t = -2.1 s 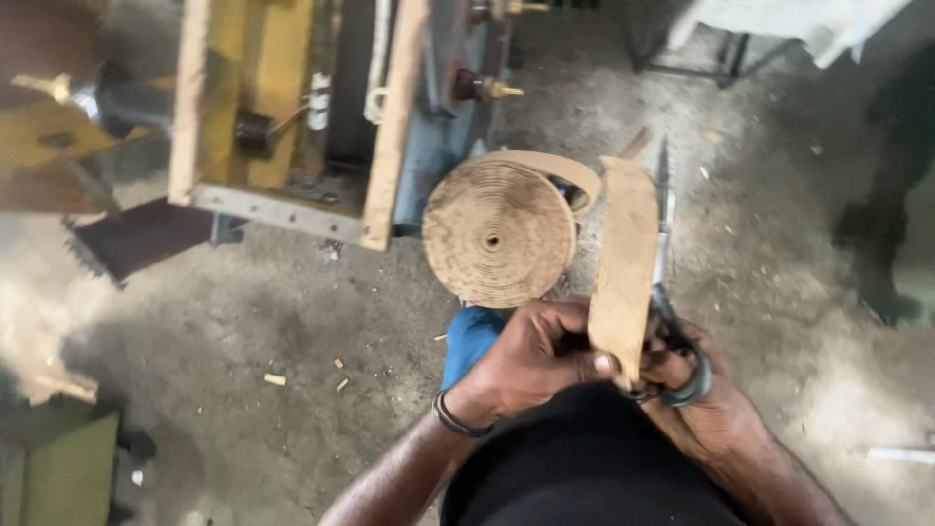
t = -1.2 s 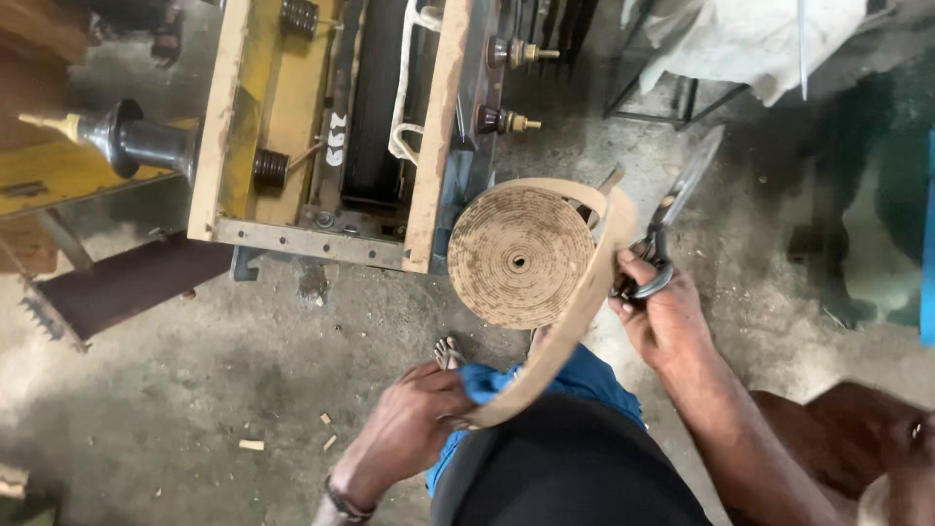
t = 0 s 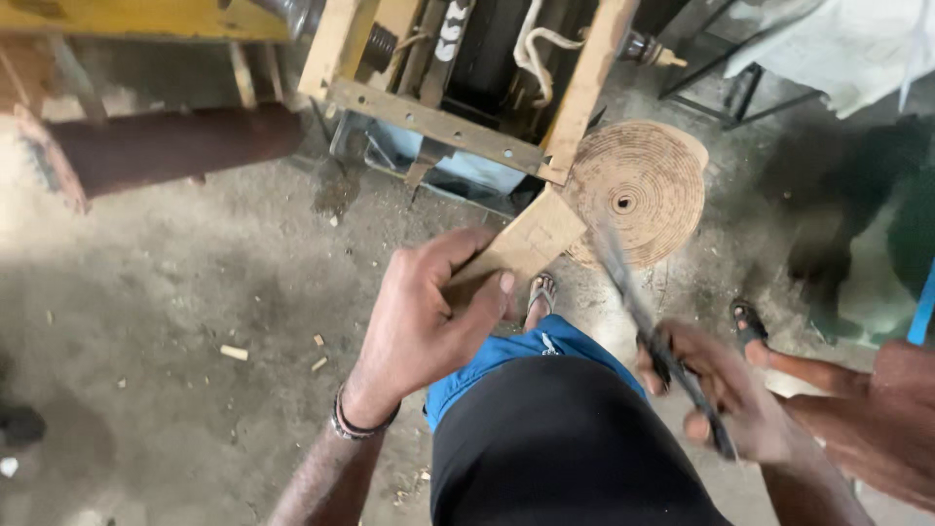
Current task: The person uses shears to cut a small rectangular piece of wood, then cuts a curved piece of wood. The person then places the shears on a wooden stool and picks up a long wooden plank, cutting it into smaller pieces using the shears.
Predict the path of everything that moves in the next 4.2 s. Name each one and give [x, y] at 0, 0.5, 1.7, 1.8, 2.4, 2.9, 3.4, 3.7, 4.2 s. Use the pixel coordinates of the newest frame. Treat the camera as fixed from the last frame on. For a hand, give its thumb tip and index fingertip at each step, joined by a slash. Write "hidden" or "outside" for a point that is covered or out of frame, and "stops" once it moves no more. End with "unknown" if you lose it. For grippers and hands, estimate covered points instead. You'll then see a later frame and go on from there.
large metal shears with black handles: [647, 329] [628, 326] [651, 341] [650, 341] [643, 344] [636, 349] [631, 343] [631, 342] [642, 343]
long tan cork strip: [523, 248] [574, 267] [586, 293] [586, 293] [581, 298] stops
left hand: [507, 278]/[504, 265] [579, 290]/[574, 284] [606, 314]/[601, 303] [601, 317]/[597, 308] [593, 321]/[588, 310] [587, 322]/[577, 340] [587, 317]/[582, 333] [587, 318]/[585, 329] [592, 320]/[590, 336]
right hand: [694, 431]/[638, 359] [723, 450]/[657, 377] [760, 479]/[668, 370] [761, 484]/[670, 368] [744, 476]/[675, 402] [715, 474]/[672, 407] [695, 465]/[674, 403] [715, 470]/[662, 398] [716, 462]/[660, 395]

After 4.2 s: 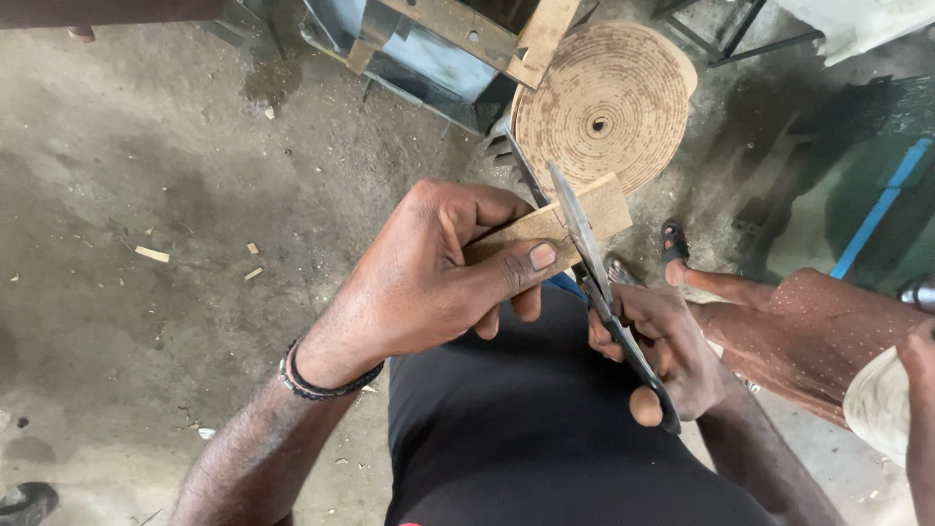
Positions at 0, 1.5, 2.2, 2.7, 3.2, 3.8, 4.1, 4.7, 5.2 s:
large metal shears with black handles: [599, 285] [613, 287] [580, 292] [573, 288] [569, 284] [562, 286] [564, 279] [561, 271] [567, 262]
long tan cork strip: [544, 232] [512, 223] [498, 222] [490, 220] [495, 221] [491, 236] [493, 230] [495, 231] [511, 223]
left hand: [549, 254]/[543, 273] [519, 249]/[503, 244] [518, 244]/[499, 249] [516, 238]/[499, 239] [518, 240]/[510, 231] [521, 257]/[510, 251] [522, 251]/[511, 245] [517, 248]/[505, 253] [534, 246]/[524, 244]
right hand: [658, 421]/[606, 341] [699, 438]/[625, 294] [657, 441]/[587, 341] [633, 425]/[596, 350] [606, 414]/[596, 356] [613, 426]/[581, 352] [599, 411]/[584, 347] [629, 412]/[578, 334] [604, 399]/[589, 332]

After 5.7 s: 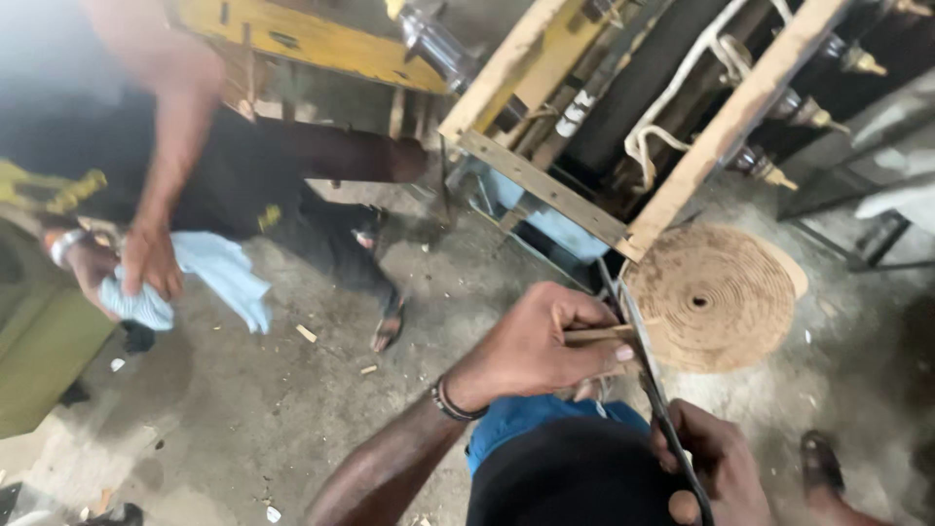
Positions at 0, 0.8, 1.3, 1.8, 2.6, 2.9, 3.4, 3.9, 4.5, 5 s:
large metal shears with black handles: [650, 380] hidden hidden [548, 282] [528, 272] [515, 264] [574, 325] [575, 395] [563, 403] [561, 408]
long tan cork strip: [599, 338] [575, 332] [510, 356] [408, 410] [470, 364] [446, 328] [411, 330] [397, 329] [407, 347] [411, 348]
left hand: [628, 354]/[623, 364] [595, 335]/[590, 334] [521, 352]/[515, 350] [499, 385]/[497, 375] [467, 376]/[422, 350] [462, 371]/[471, 361] [442, 372]/[442, 362] [454, 382]/[439, 359] [461, 398]/[447, 395] [465, 405]/[451, 396]

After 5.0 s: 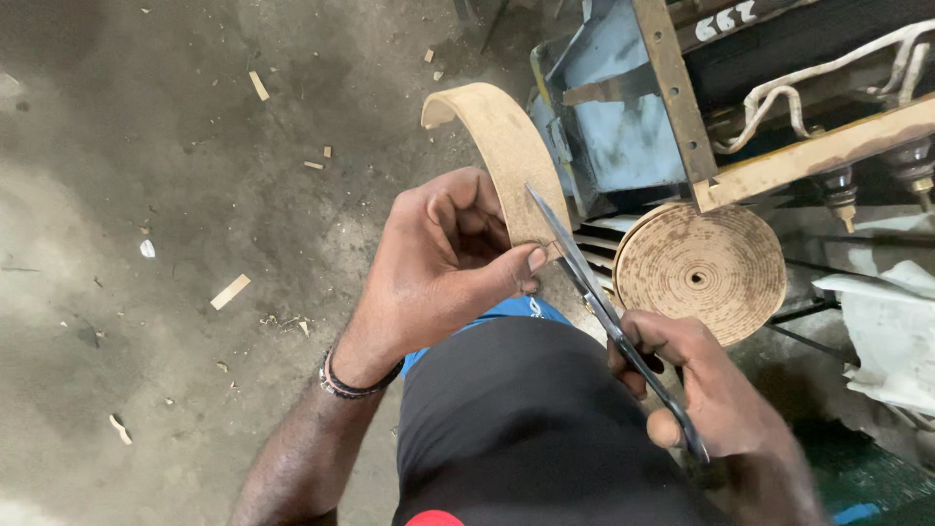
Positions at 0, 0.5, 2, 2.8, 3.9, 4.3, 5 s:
large metal shears with black handles: [602, 308] [602, 314] [607, 319] [612, 318] [598, 321] [614, 347] [598, 335]
long tan cork strip: [510, 149] [510, 157] [524, 145] [540, 142] [527, 165] [508, 154] [506, 146]
left hand: [539, 252]/[520, 233] [547, 256]/[525, 240] [550, 257]/[546, 262] [558, 258]/[556, 268] [543, 263]/[543, 270] [517, 244]/[518, 241] [485, 233]/[471, 232]
right hand: [671, 420]/[624, 376] [666, 430]/[630, 381] [663, 438]/[638, 384] [656, 435]/[650, 382] [638, 429]/[637, 396] [696, 451]/[625, 398] [693, 438]/[612, 392]

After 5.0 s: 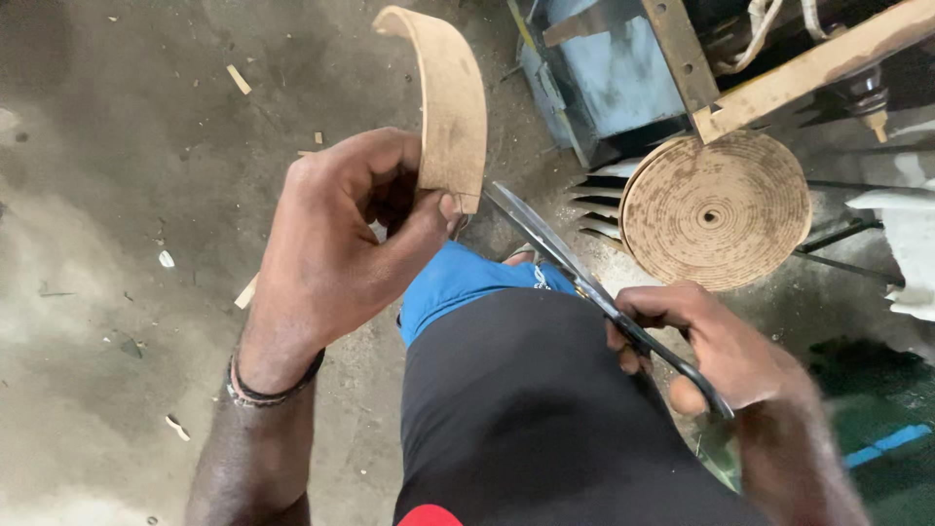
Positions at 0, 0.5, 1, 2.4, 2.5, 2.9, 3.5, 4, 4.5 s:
large metal shears with black handles: [596, 294] [537, 274] [533, 280] [652, 275] [652, 274] [652, 276] [657, 268] [663, 276] [664, 278]
long tan cork strip: [453, 96] [374, 103] [411, 85] [740, 234] [743, 233] [737, 234] [748, 229] [755, 233] [754, 235]
left hand: [445, 200]/[430, 201] [340, 173]/[329, 127] [360, 133]/[325, 82] [644, 220]/[643, 216] [638, 225]/[637, 222] [638, 224]/[636, 222] [652, 220]/[645, 223] [657, 226]/[650, 227] [655, 229]/[648, 230]
right hand: [701, 396]/[621, 351] [628, 389]/[577, 335] [581, 364]/[575, 350] [647, 325]/[636, 324] [650, 325]/[636, 324] [663, 328]/[632, 322] [666, 327]/[627, 317] [677, 333]/[629, 320] [678, 333]/[630, 322]

